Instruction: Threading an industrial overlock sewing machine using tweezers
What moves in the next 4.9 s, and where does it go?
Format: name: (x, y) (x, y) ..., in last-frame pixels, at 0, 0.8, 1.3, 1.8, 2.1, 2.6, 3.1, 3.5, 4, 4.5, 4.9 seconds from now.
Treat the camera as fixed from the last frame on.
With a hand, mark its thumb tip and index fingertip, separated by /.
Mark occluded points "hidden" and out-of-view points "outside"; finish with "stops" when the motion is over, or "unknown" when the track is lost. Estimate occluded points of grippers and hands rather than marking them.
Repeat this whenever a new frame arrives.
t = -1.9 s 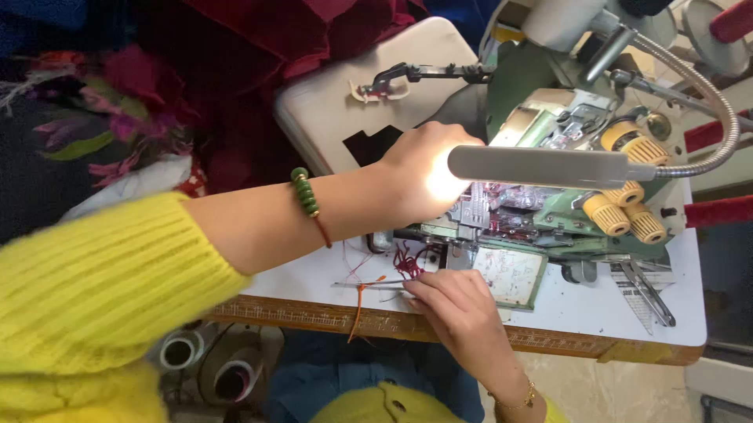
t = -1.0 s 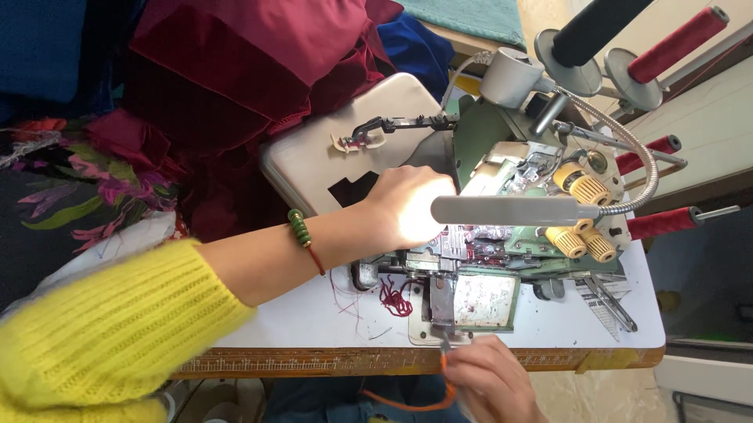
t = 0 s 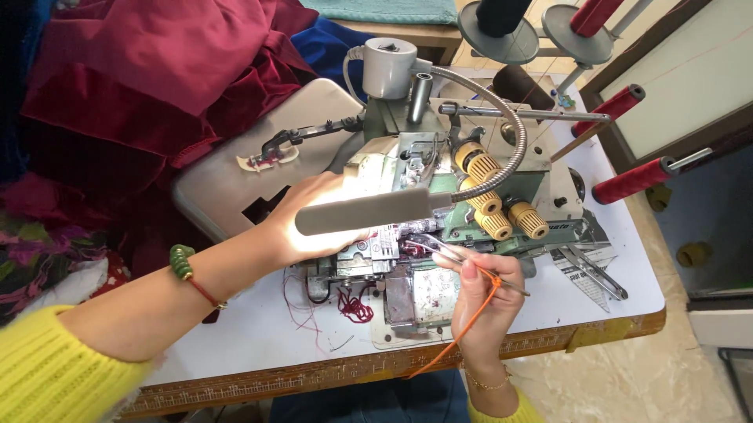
metal tweezers with orange cord: (461, 257) (482, 264) (483, 272) (475, 266) (475, 267) (475, 268) (480, 262) (475, 267) stops
left hand: (368, 240)/(361, 193) (374, 232)/(379, 217) (366, 243)/(353, 249) (379, 233)/(349, 239) (381, 229)/(351, 238) (385, 233)/(374, 240) (373, 231)/(359, 242) (375, 230)/(348, 241) (380, 238)/(368, 240) (382, 235)/(371, 239) (389, 237)/(377, 238)
right hand: (468, 264)/(474, 261) (489, 262)/(500, 265) (484, 267)/(495, 270) (474, 261)/(489, 270) (469, 262)/(483, 269) (474, 266)/(486, 275) (483, 255)/(491, 262) (481, 262)/(491, 269) (478, 262)/(486, 270) stops

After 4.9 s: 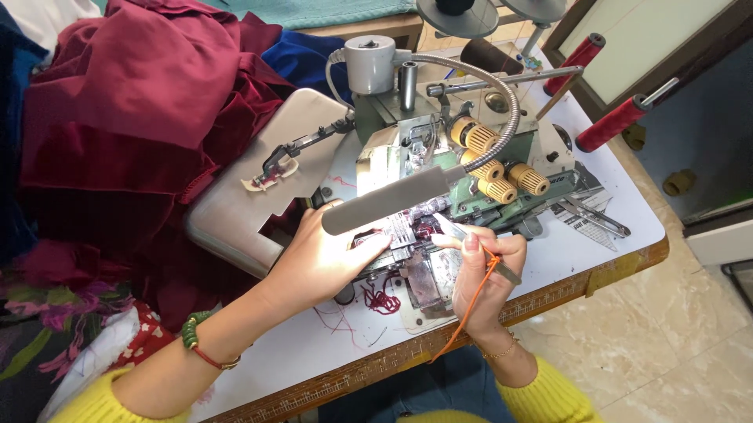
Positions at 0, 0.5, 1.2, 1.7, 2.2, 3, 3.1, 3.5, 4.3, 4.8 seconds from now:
metal tweezers with orange cord: (476, 247) (487, 244) (487, 234) (477, 237) (474, 238) (461, 261) (466, 257) (484, 240) (472, 236) (461, 230)
left hand: (388, 233)/(377, 236) (388, 232)/(381, 232) (380, 227)/(370, 208) (395, 223)/(368, 206) (382, 220)/(367, 210) (379, 218)/(377, 209) (381, 220)/(379, 205) (385, 227)/(371, 220) (386, 226)/(374, 213) (381, 225)/(365, 210)
right hand: (476, 239)/(485, 247) (487, 238)/(494, 243) (491, 228)/(501, 234) (480, 232)/(488, 237) (475, 235)/(484, 240) (462, 259)/(477, 269) (467, 253)/(482, 261) (487, 235)/(500, 243) (475, 230)/(483, 236) (462, 224)/(472, 229)

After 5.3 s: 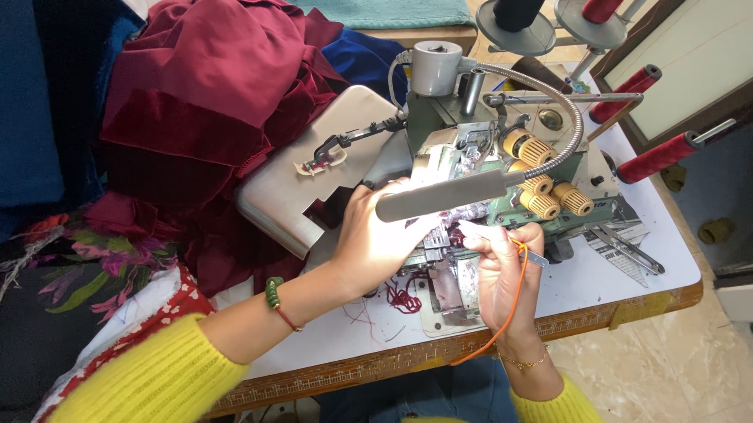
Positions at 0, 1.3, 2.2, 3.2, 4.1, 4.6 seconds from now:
left hand: (437, 215)/(420, 201) (436, 221)/(413, 187) (421, 226)/(415, 204) (427, 221)/(422, 210) (420, 216)/(418, 212) (419, 222)/(415, 204)

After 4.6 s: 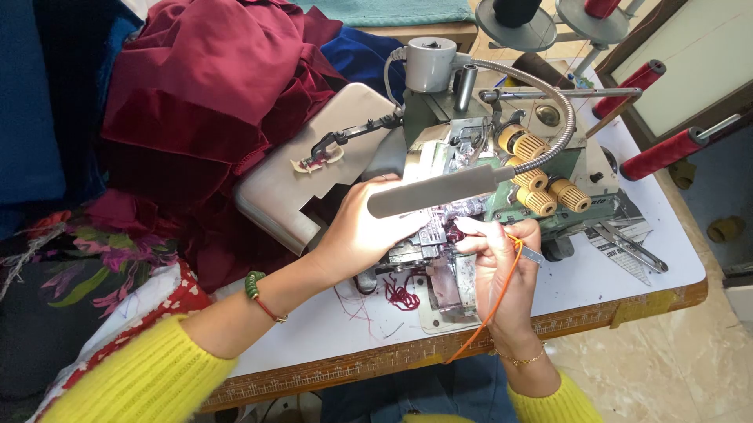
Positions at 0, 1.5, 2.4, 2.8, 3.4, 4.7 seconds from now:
metal tweezers with orange cord: (500, 241) (504, 286) (447, 273) (455, 273) (429, 277) (581, 264)
thin red sewing thread: hidden hidden (422, 204) (428, 207) (422, 228) (386, 227)
left hand: (421, 218)/(417, 200) (398, 206)/(403, 199) (414, 209)/(409, 207) (411, 208)/(413, 207) (420, 229)/(409, 227) (382, 235)/(380, 235)
right hand: (499, 228)/(509, 232) (505, 288)/(518, 290) (447, 286)/(454, 275) (459, 284)/(472, 285) (454, 307)/(450, 279) (585, 263)/(586, 252)

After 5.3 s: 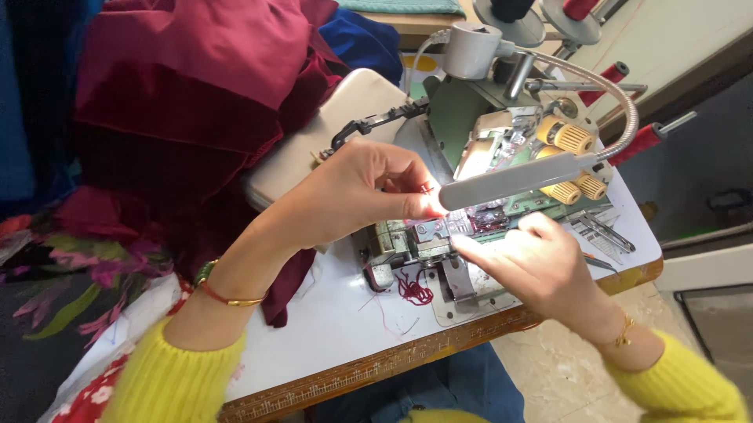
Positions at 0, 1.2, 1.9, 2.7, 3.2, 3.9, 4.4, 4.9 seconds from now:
thin red sewing thread: (445, 217) (434, 199) (434, 197) (440, 286) (457, 276) (425, 282) (469, 276) (476, 309)
left hand: (435, 209)/(428, 214) (426, 184)/(423, 186) (422, 185)/(427, 178) (420, 357)/(424, 354) (426, 329)/(425, 326) (451, 261)/(412, 264) (473, 271)/(445, 278) (470, 323)/(444, 318)
right hand: (486, 250)/(458, 236) (444, 248)/(420, 237) (433, 214)/(440, 205) (456, 248)/(460, 234) (505, 267)/(510, 272) (417, 340)/(418, 338) (492, 343)/(488, 326) (512, 319)/(500, 301)

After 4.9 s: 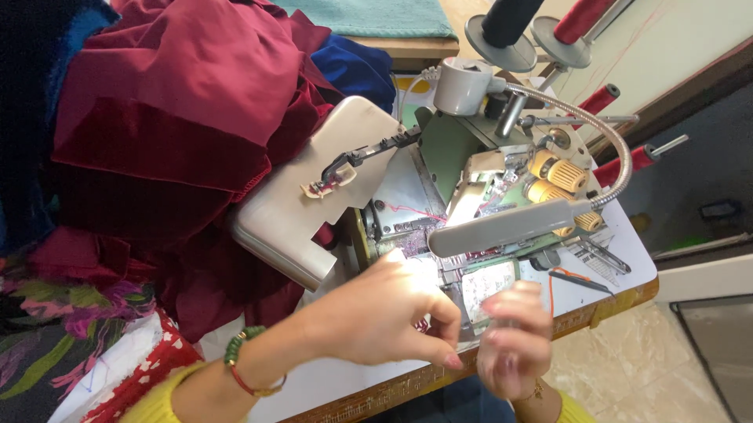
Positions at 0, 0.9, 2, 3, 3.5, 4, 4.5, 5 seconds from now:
thin red sewing thread: (468, 347) (455, 295) (467, 299) (453, 275) (463, 287) (464, 297) (475, 311) (458, 302)
left hand: (462, 364)/(435, 357) (443, 287)/(490, 274) (456, 304)/(450, 311) (443, 302)/(436, 312) (446, 309)/(435, 327) (444, 307)/(434, 323) (445, 307)/(433, 319) (443, 306)/(429, 319)
right hand: (505, 357)/(493, 336) (472, 311)/(480, 318) (484, 287)/(486, 271) (458, 266)/(459, 262) (478, 279)/(479, 276) (449, 287)/(473, 264) (510, 327)/(495, 323) (520, 354)/(497, 328)

